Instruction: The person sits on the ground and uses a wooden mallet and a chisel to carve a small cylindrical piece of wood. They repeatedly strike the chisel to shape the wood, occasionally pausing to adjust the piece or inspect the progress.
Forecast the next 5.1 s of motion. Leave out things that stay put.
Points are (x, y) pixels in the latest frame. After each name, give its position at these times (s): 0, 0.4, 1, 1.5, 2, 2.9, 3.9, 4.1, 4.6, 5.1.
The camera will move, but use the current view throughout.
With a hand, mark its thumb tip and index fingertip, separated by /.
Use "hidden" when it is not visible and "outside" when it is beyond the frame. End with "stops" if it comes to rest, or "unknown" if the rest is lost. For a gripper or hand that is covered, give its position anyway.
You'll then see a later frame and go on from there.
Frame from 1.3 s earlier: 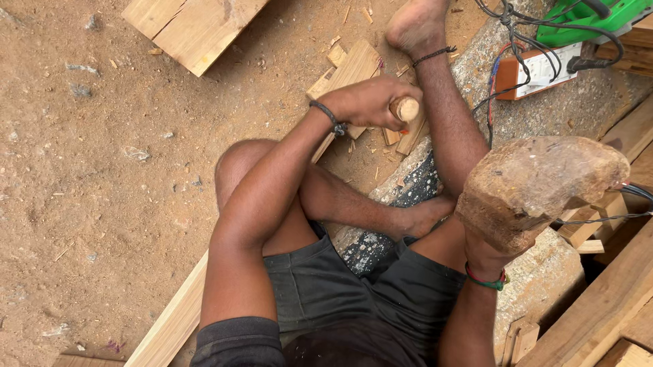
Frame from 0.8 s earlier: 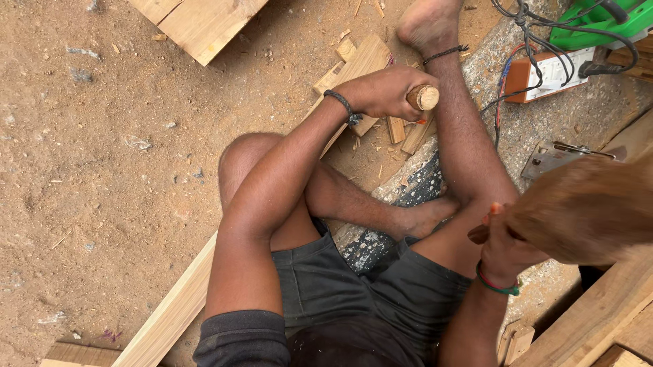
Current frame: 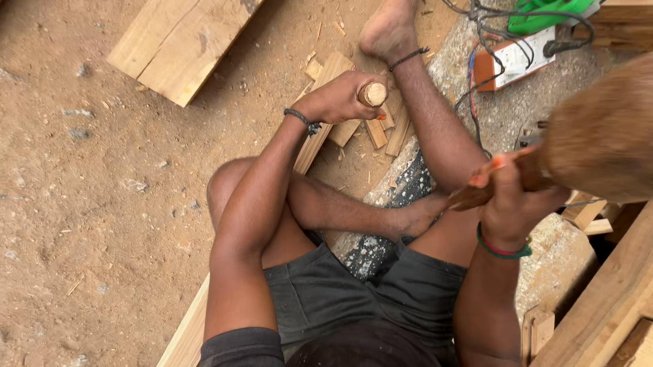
wooden mallet: (592, 138) (399, 124) (406, 114) (376, 135) (502, 154) (441, 184) (439, 177) (445, 178) (461, 183) (448, 180)
wooden-handled chisel: (371, 96) hidden hidden hidden (314, 82) (358, 94) (361, 102) (362, 99) (365, 103) (358, 100)
left hand: (382, 119)/(381, 100) (381, 125)/(394, 88) (372, 121)/(379, 95) (362, 112)/(369, 90) (343, 93)/(325, 88) (374, 110)/(363, 100) (371, 122)/(376, 97) (372, 119)/(378, 95) (368, 119)/(371, 99) (366, 121)/(366, 99)
right hand: (501, 155)/(525, 151) (430, 172)/(453, 168) (420, 175)/(434, 163) (401, 182)/(421, 176) (421, 199)/(423, 201) (392, 215)/(389, 222) (384, 212)/(382, 222) (387, 212)/(386, 220) (392, 212)/(392, 222) (390, 218)/(403, 214)

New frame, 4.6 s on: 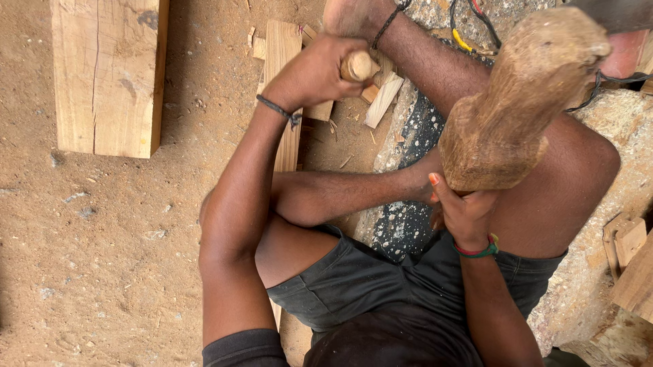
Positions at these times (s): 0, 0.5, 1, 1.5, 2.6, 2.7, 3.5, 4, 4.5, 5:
wooden mallet: (515, 110) (497, 111) (574, 136) (399, 67) (440, 79) (376, 87) (376, 125) (410, 145) (388, 164) (388, 164)
wooden-handled chisel: (356, 67) (347, 68) (350, 83) (336, 87) (323, 91) (316, 90) (246, 80) (492, 206) (470, 147) (428, 179)
long pale wooden plank: (287, 151) (287, 151) (287, 151) (287, 151) (287, 151) (287, 151) (287, 151) (287, 151) (301, 274) (305, 243)
left hand: (367, 85)/(363, 58) (365, 88)/(357, 60) (362, 102)/(364, 71) (352, 106)/(347, 78) (342, 109)/(341, 80) (342, 108)/(345, 71) (274, 63)/(259, 70) (509, 240)/(464, 172) (325, 288)/(288, 306) (327, 269)/(291, 265)
right hand: (435, 175)/(440, 185) (436, 181)/(451, 170) (476, 153)/(496, 149) (413, 143)/(431, 125) (417, 150)/(438, 133) (411, 144)/(429, 131) (396, 176)/(408, 163) (432, 183)/(444, 165) (442, 170)/(434, 163) (409, 196)/(407, 192)

